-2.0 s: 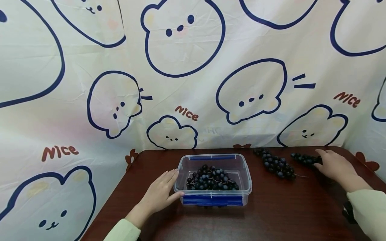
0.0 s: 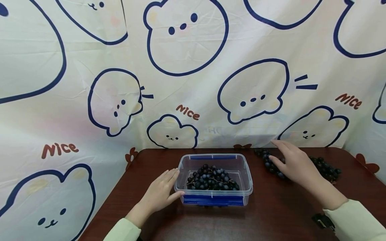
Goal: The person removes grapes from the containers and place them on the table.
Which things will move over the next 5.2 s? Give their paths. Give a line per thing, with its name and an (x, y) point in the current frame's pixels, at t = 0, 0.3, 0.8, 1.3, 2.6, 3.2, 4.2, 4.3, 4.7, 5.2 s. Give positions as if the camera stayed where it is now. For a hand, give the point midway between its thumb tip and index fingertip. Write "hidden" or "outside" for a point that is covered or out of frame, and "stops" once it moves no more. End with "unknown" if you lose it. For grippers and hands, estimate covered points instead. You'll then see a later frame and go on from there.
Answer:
right hand: (267, 150) (253, 150) (234, 153) (220, 159) (208, 167) (206, 170) stops

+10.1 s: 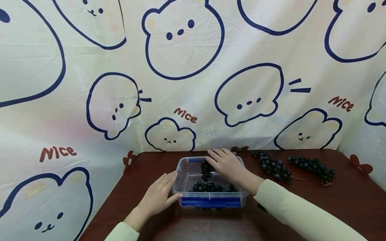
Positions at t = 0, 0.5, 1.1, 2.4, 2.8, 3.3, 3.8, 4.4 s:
large dark purple grape bunch: (215, 167) (217, 164) (221, 161) (239, 152) (248, 150) (262, 151) (274, 155) (283, 162)
right hand: (206, 160) (208, 158) (212, 154) (231, 144) (242, 142) (255, 143) (268, 145) (278, 151)

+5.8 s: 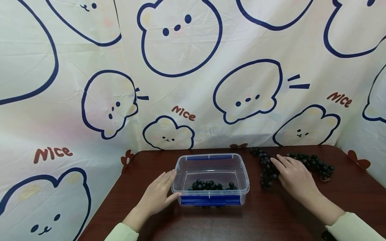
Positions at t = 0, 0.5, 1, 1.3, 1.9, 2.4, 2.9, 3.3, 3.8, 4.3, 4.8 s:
large dark purple grape bunch: (280, 174) (282, 180) (285, 186) (286, 188) (289, 191) (290, 193) stops
right hand: (273, 165) (273, 171) (276, 178) (278, 183) (282, 189) (282, 191) (282, 191) (281, 191) (282, 191) (281, 191) (278, 188)

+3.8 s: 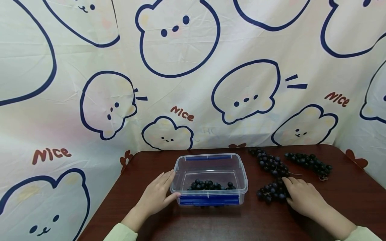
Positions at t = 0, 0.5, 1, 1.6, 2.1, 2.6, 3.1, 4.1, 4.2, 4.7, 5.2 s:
right hand: (280, 191) (280, 190) (277, 187) (266, 177) (255, 170) (241, 164) (227, 162) (201, 171) (199, 173) (197, 179) (196, 184)

